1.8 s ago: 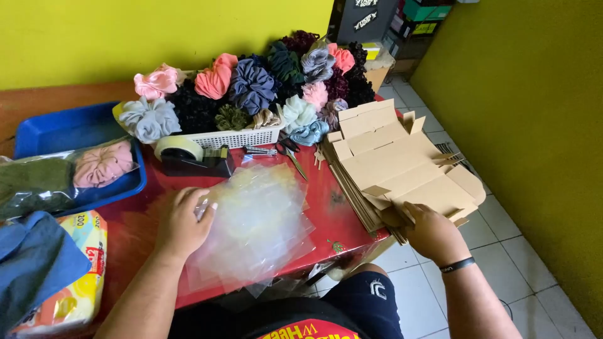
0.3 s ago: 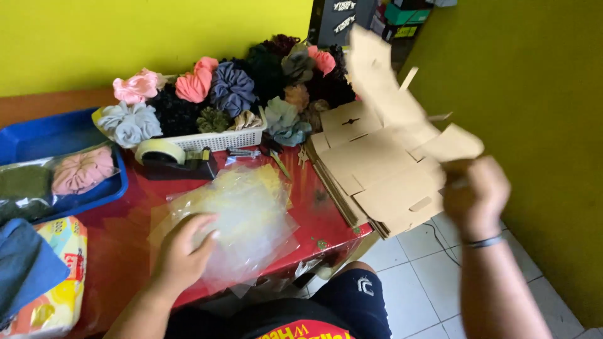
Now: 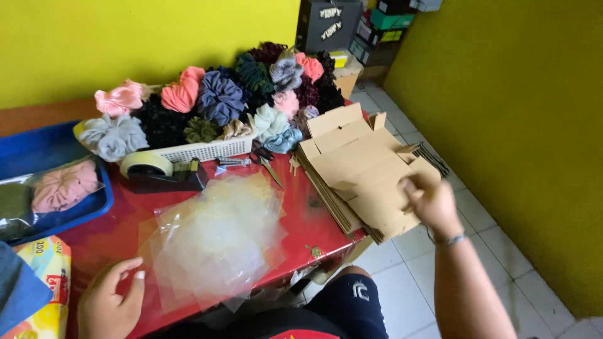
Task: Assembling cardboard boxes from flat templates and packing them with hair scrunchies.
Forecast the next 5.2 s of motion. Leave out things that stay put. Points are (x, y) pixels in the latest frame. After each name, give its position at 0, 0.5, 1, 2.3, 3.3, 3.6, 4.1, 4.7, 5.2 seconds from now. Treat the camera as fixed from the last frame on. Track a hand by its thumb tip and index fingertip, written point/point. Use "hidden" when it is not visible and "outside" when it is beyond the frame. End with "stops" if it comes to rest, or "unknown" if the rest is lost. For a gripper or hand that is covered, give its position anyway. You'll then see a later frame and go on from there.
brown cardboard box template: (367, 168) (364, 167) (366, 170) (255, 234) (236, 251) (242, 244) (242, 253) (243, 250) (247, 246)
left hand: (139, 274)/(139, 260) (145, 275)/(146, 263) (147, 275)/(148, 263) (148, 283)/(164, 263) (231, 268)/(216, 235) (229, 231)/(222, 207) (231, 238)/(219, 213) (230, 236)/(219, 209) (168, 269)/(146, 243)
right hand: (401, 181)/(401, 186) (396, 178)/(411, 184) (416, 197)/(416, 188) (340, 185)/(342, 181) (249, 287)/(241, 251) (249, 287)/(243, 245) (243, 226)/(238, 214) (243, 219)/(242, 200) (296, 211)/(302, 186)

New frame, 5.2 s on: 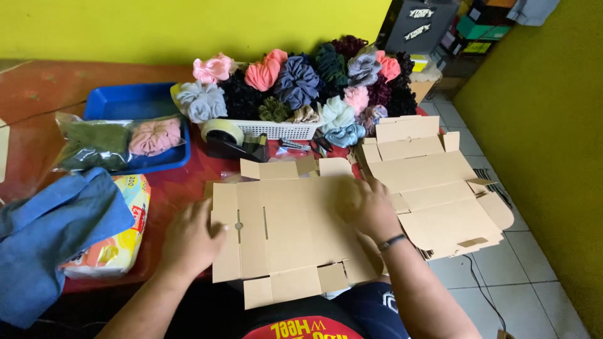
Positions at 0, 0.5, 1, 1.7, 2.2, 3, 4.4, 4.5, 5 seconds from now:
brown cardboard box template: (294, 226) (294, 227) (290, 227) (281, 230) (293, 219) (292, 227) (300, 228) stops
left hand: (224, 227)/(211, 200) (229, 238)/(216, 213) (213, 233)/(209, 211) (211, 238)/(207, 209) (209, 238)/(200, 203) (229, 225)/(223, 208) (270, 223)/(259, 183) (274, 223)/(255, 184) (272, 230)/(264, 191)
right hand: (346, 205)/(356, 182) (356, 220)/(369, 199) (357, 216)/(359, 220) (335, 237)/(328, 229) (371, 246)/(370, 234) (341, 247)/(342, 223) stops

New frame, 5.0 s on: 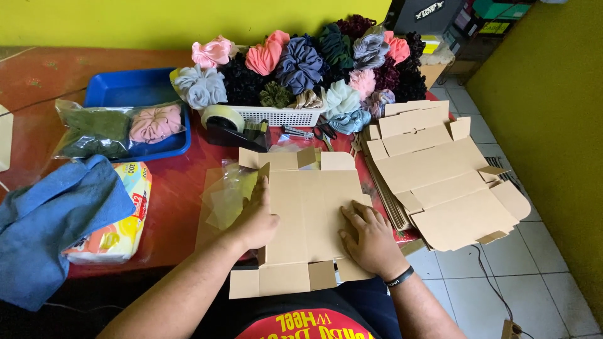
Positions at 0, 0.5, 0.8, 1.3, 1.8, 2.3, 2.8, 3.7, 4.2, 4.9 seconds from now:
brown cardboard box template: (301, 216) (300, 216) (303, 216) (303, 215) (302, 214) (296, 214) (292, 212) (285, 203) stops
left hand: (272, 218)/(264, 178) (255, 238)/(239, 190) (267, 218)/(264, 191) (304, 271)/(292, 220) (321, 329)/(336, 298) (267, 243)/(268, 213) (264, 230)/(263, 207) (270, 245)/(268, 213) (282, 254)/(274, 215) (268, 258)/(274, 237)
right hand: (342, 235)/(342, 211) (343, 235)/(343, 211) (342, 236)/(343, 212) (343, 233)/(344, 207) (341, 232)/(343, 205) (343, 237)/(343, 210) (286, 285)/(274, 263) (290, 266)/(294, 224) (291, 177)/(292, 153) (283, 170)/(279, 143)

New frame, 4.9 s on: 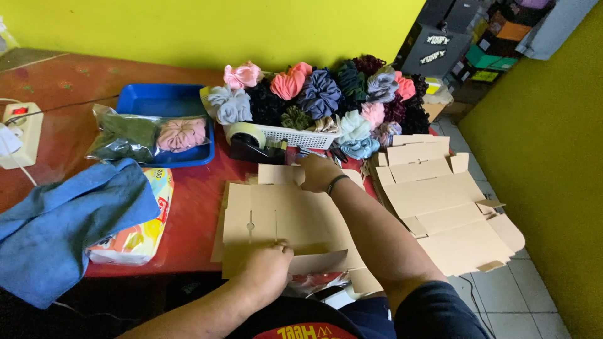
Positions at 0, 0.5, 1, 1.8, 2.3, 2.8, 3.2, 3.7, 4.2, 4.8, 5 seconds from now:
brown cardboard box template: (297, 221) (300, 229) (309, 244) (315, 240) (315, 236) (313, 235) (312, 236) (308, 237) stops
left hand: (280, 271)/(287, 251) (291, 293)/(288, 258) (272, 222)/(283, 217) (283, 254)/(291, 234) (302, 222)/(303, 196) (325, 238)/(313, 194) (321, 249)/(314, 194) (328, 248)/(316, 199) (325, 242)/(314, 199) stops
right hand: (300, 187)/(297, 162) (314, 194)/(306, 193) (312, 224)/(306, 205) (355, 211)/(355, 188) (377, 269)/(386, 239) (352, 297)/(343, 275) (376, 267)/(374, 256) (377, 242)/(389, 224) (366, 240)/(367, 226) (372, 229)/(365, 215) (384, 217)/(376, 207)

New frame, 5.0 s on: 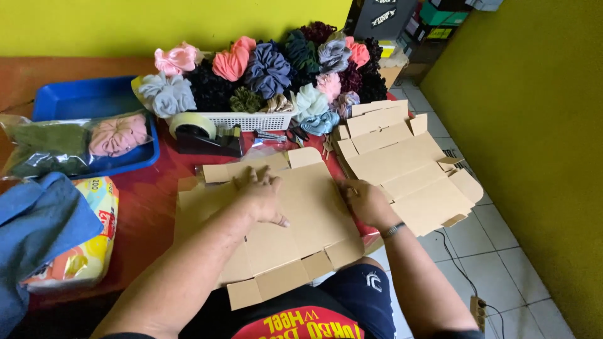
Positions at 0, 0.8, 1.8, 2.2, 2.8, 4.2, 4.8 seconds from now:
brown cardboard box template: (271, 224) (268, 224) (268, 225) (268, 222) (265, 223) (251, 227) (252, 227)
left hand: (290, 225)/(276, 183) (287, 224)/(277, 182) (288, 225)/(276, 183) (312, 203)/(299, 173) (306, 206)/(295, 174) (295, 207)/(287, 174) (295, 207)/(287, 174)
right hand: (347, 191)/(339, 182) (350, 213)/(338, 210) (314, 180)/(307, 175) (317, 174)/(310, 168) (328, 167)/(316, 163) (324, 258)/(316, 244) (327, 257)/(311, 244)

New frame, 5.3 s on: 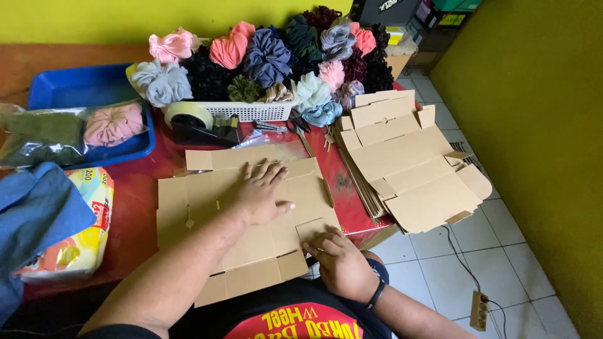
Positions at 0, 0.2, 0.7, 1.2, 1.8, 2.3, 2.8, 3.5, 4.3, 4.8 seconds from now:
brown cardboard box template: (251, 218) (251, 219) (251, 217) (253, 215) (255, 214) (256, 211) (268, 206) (261, 202) (264, 207) (265, 211)
left hand: (295, 201)/(286, 167) (295, 201)/(287, 167) (294, 199)/(286, 165) (295, 196)/(286, 163) (221, 177)/(208, 145) (179, 218)/(169, 204) (218, 224)/(214, 195) (214, 219)/(183, 187) (212, 219)/(217, 205) (244, 225)/(220, 189)
right hand: (322, 257)/(302, 244) (323, 258)/(303, 245) (313, 241)/(309, 238) (313, 239)/(311, 238) (345, 217)/(346, 206) (345, 221)/(345, 222) (347, 223)/(348, 225) (336, 237)/(339, 237) (331, 251)/(335, 252) (314, 260)/(316, 260)

